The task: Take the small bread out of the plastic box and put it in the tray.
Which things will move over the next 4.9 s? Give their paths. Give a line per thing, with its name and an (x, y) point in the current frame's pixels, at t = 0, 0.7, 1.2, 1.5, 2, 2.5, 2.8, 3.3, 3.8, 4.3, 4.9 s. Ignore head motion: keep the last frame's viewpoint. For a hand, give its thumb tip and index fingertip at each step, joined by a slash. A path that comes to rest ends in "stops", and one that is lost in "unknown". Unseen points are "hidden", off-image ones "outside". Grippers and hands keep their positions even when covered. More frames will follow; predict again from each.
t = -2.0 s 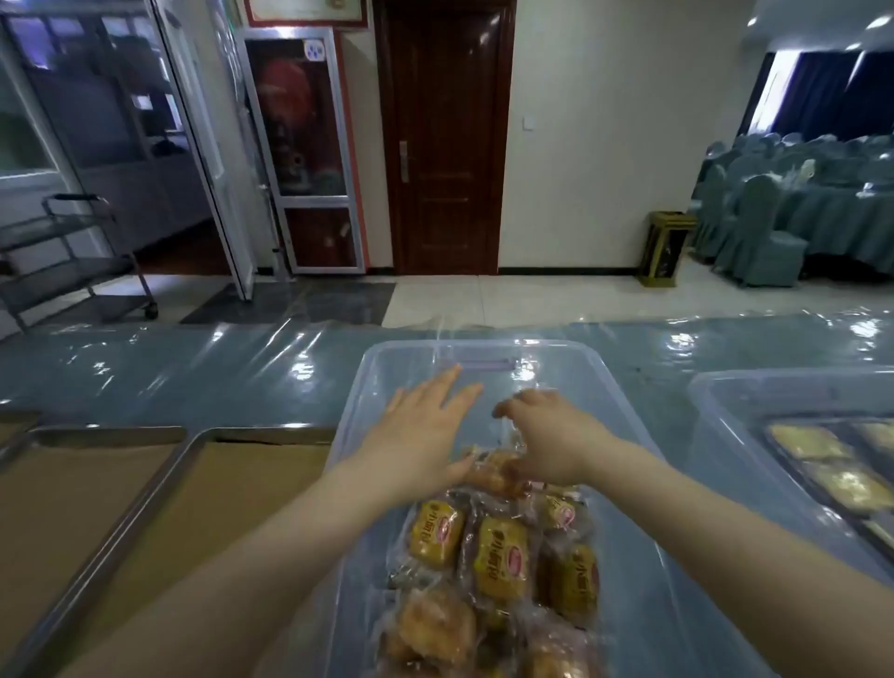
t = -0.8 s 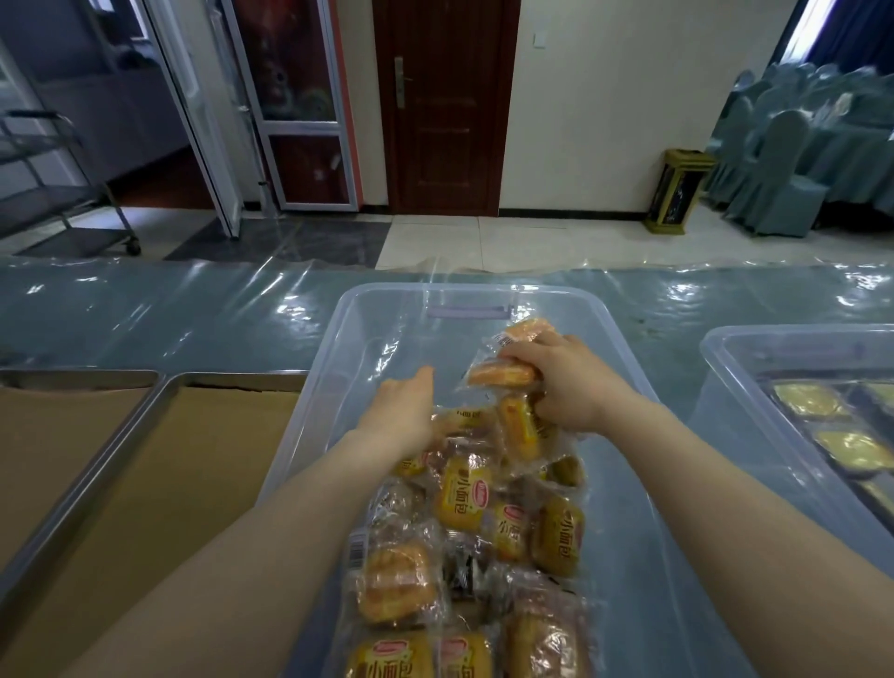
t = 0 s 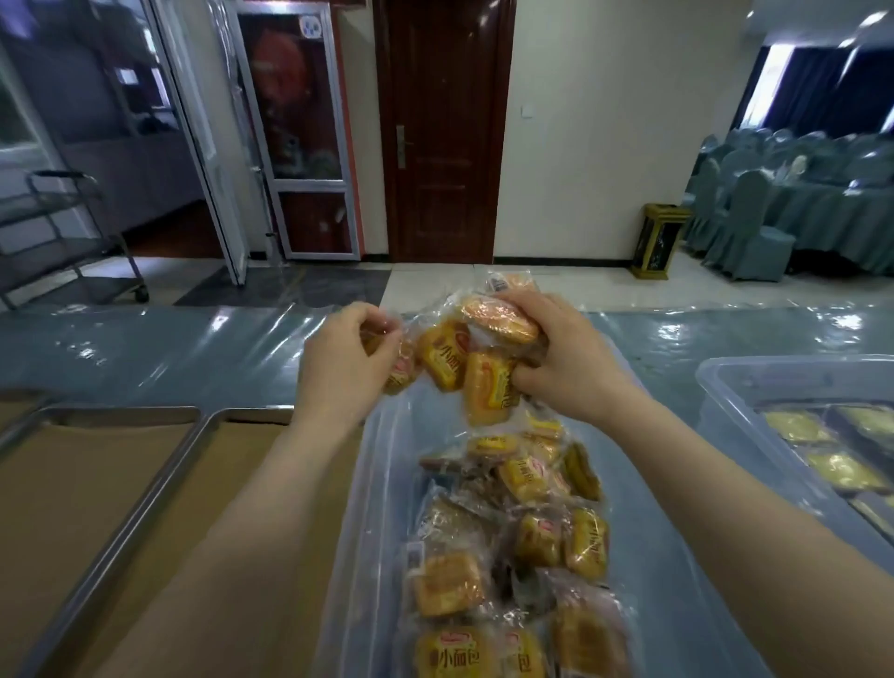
bunch of wrapped small breads: (468, 352) (71, 582) (151, 651) (177, 633) stops
bunch of wrapped small breads: hidden hidden hidden hidden hidden (496, 454) (497, 456) (533, 465) (532, 476) (525, 474) (531, 443)
wrapped small bread: hidden hidden hidden hidden hidden hidden hidden hidden hidden (464, 568) (471, 433)
left hand: (400, 330)/(397, 321) (67, 561)/(54, 542) (137, 620)/(143, 556) (153, 545)/(159, 460) (341, 496)/(339, 421) (434, 472)/(428, 411) (432, 480)/(430, 423) (431, 495)/(428, 437) (472, 619)/(475, 529) (466, 593)/(469, 547) (464, 449)/(474, 384)
right hand: (512, 368)/(490, 295) (125, 565)/(111, 495) (218, 628)/(220, 530) (187, 514)/(220, 436) (463, 486)/(459, 436) (479, 471)/(479, 419) (503, 492)/(493, 451) (533, 450)/(527, 446) (556, 560)/(512, 470) (550, 514)/(510, 466) (564, 430)/(527, 372)

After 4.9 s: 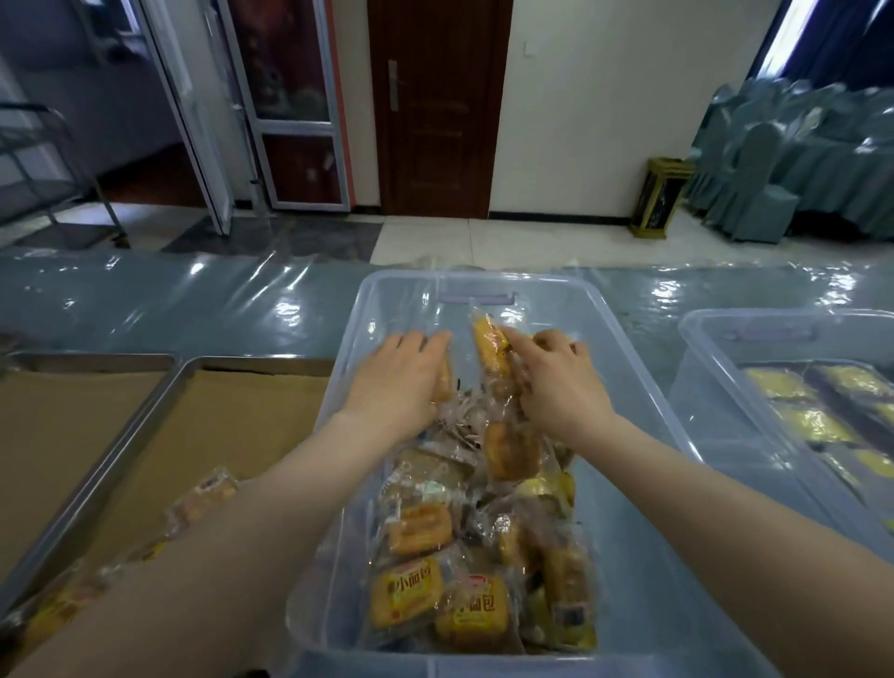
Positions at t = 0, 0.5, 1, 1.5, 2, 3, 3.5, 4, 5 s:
bunch of wrapped small breads: (503, 391) (287, 278) (133, 448) (157, 515) (161, 511) hidden hidden hidden hidden
wrapped small bread: (441, 380) (197, 290) (69, 483) (108, 503) hidden hidden hidden hidden hidden
handful of yellow-wrapped small breads: hidden hidden hidden hidden hidden (432, 573) (432, 573) (432, 573) (463, 579)
bunch of wrapped small breads: hidden hidden hidden hidden hidden hidden (531, 523) (525, 492) (536, 448)
left hand: (434, 397)/(446, 331) (228, 334)/(188, 204) (87, 514)/(72, 413) (119, 538)/(102, 458) (158, 447)/(147, 364) (413, 430)/(406, 358) (406, 440)/(408, 375) (402, 448)/(403, 395) (483, 637)/(480, 524)
right hand: (538, 380)/(502, 320) (343, 282)/(321, 176) (182, 420)/(164, 358) (122, 496)/(194, 418) (231, 398)/(253, 361) (514, 442)/(473, 381) (519, 430)/(497, 418) (546, 594)/(475, 509) (535, 460)/(511, 442)

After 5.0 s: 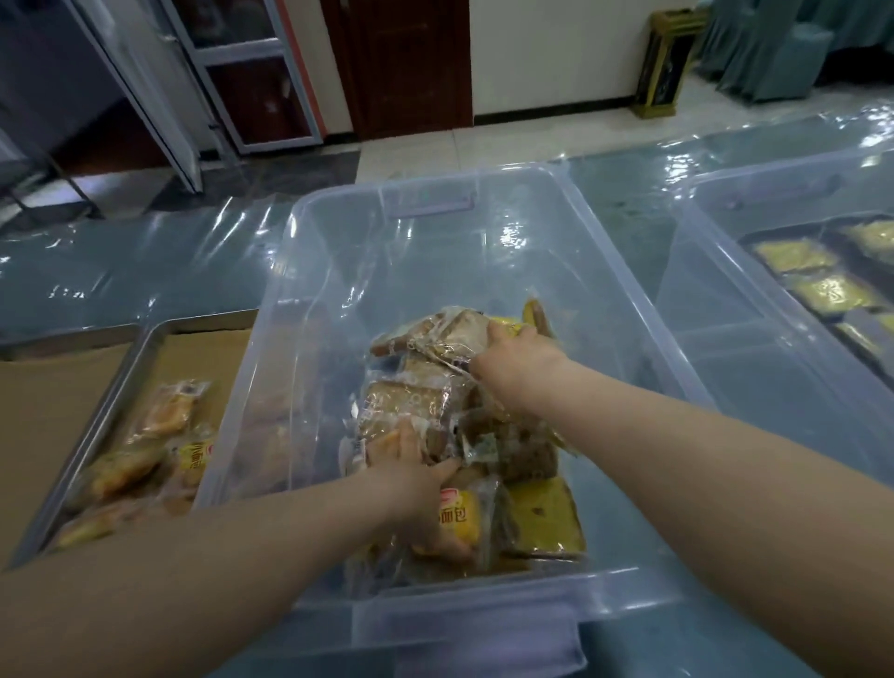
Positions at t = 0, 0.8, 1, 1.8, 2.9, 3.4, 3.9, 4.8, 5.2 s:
handful of yellow-wrapped small breads: (436, 506) (310, 266) (98, 274) outside outside outside outside hidden hidden
bunch of wrapped small breads: (510, 363) (464, 288) (348, 256) (153, 372) outside outside outside stops
pile of wrapped small breads: hidden hidden hidden hidden hidden hidden outside (166, 506) (170, 515)
left hand: (464, 556)/(460, 448) (336, 324)/(334, 226) (190, 338)/(128, 207) (21, 486)/(23, 405) outside outside outside (142, 611)/(164, 499) (130, 558)/(151, 502)
right hand: (508, 376)/(485, 361) (445, 288)/(419, 227) (311, 273)/(267, 185) (98, 404)/(68, 362) outside outside outside (150, 597)/(163, 472) (166, 566)/(171, 490)

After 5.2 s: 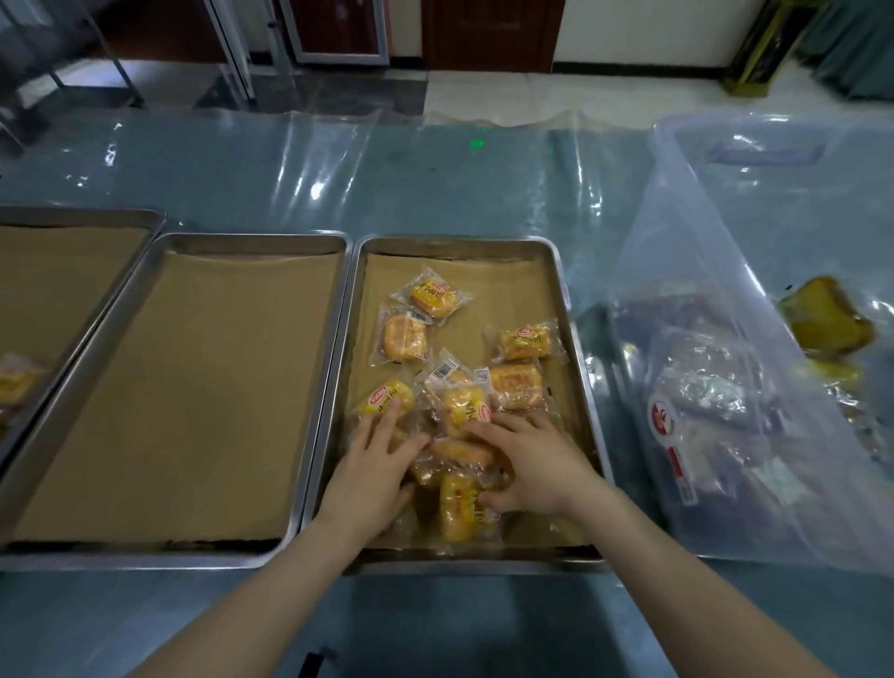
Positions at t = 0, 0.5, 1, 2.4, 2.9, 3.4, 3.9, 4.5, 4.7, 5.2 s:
pile of wrapped small breads: (444, 445) (440, 443) (388, 412) outside stops
yellow-wrapped small bread: (462, 506) (462, 506) (462, 506) (462, 506) (462, 506) (490, 664) (377, 575) (325, 460) (313, 458) (307, 453)
left hand: (411, 483)/(428, 429) (389, 436)/(418, 409) (311, 412)/(339, 374) outside (54, 531)/(62, 450) (283, 630)/(303, 558) (320, 616)/(318, 588) (277, 495)/(275, 481) (273, 489)/(267, 477) (270, 487)/(262, 473)
right hand: (478, 497)/(464, 421) (451, 538)/(467, 425) (477, 427)/(460, 407) outside (264, 529)/(218, 518) outside/(488, 620) (353, 623)/(375, 568) (450, 430)/(496, 387) (448, 406)/(485, 331) (469, 410)/(479, 380)

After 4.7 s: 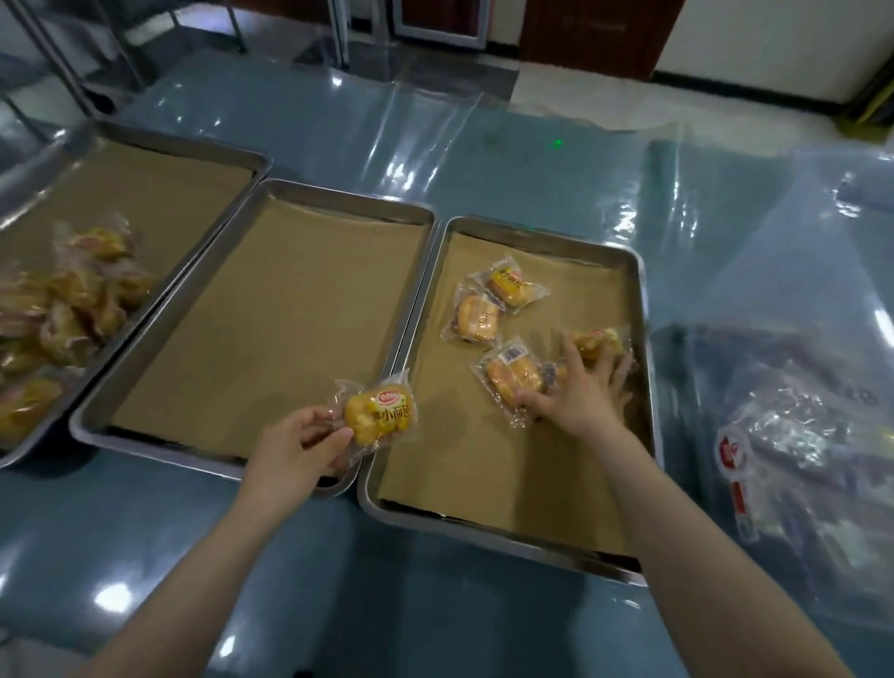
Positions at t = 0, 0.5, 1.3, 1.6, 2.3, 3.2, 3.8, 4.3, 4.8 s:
yellow-wrapped small bread: (379, 412) (374, 407) (54, 314) outside (1, 243) stops
three wrapped small breads: (552, 366) (543, 366) (241, 290) (88, 234) (97, 243) (97, 243) (97, 243) hidden hidden
pair of wrapped small breads: (493, 302) (493, 302) (493, 302) (493, 302) (493, 302) (486, 283) (306, 265) outside outside
left hand: (346, 431)/(343, 419) (345, 428)/(341, 414) outside outside outside (261, 324)/(266, 286) (166, 332)/(175, 299) outside outside
right hand: (511, 392)/(561, 328) (527, 401)/(543, 374) (182, 322)/(189, 296) (4, 246)/(38, 217) (119, 259)/(131, 227) (443, 304)/(481, 271) (311, 297)/(308, 272) outside (46, 236)/(56, 193)

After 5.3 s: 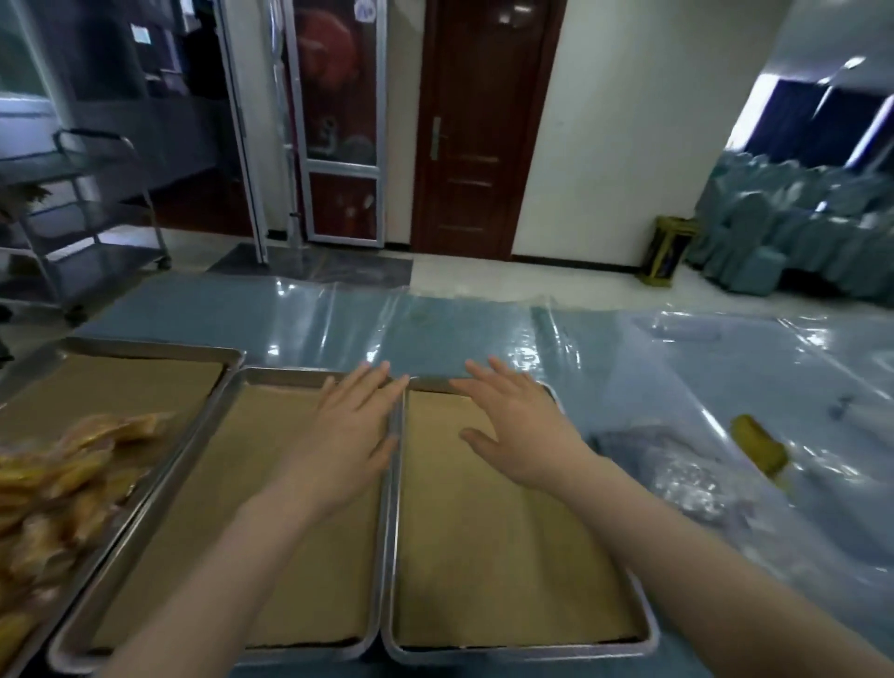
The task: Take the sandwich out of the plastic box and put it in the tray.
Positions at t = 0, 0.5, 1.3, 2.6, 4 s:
bunch of wrapped brown sandwiches: hidden hidden (702, 434) (689, 392) (813, 518)
bunch of labeled brown sandwiches: hidden hidden (753, 475) (719, 488) (766, 487)
left hand: (399, 424)/(405, 362) (585, 441)/(602, 385) (743, 410)/(734, 373) (700, 500)/(671, 460) (737, 496)/(700, 464)
right hand: (458, 425)/(450, 372) (743, 437)/(732, 400) (738, 426)/(709, 424) (674, 395)/(686, 398) (808, 535)/(755, 489)

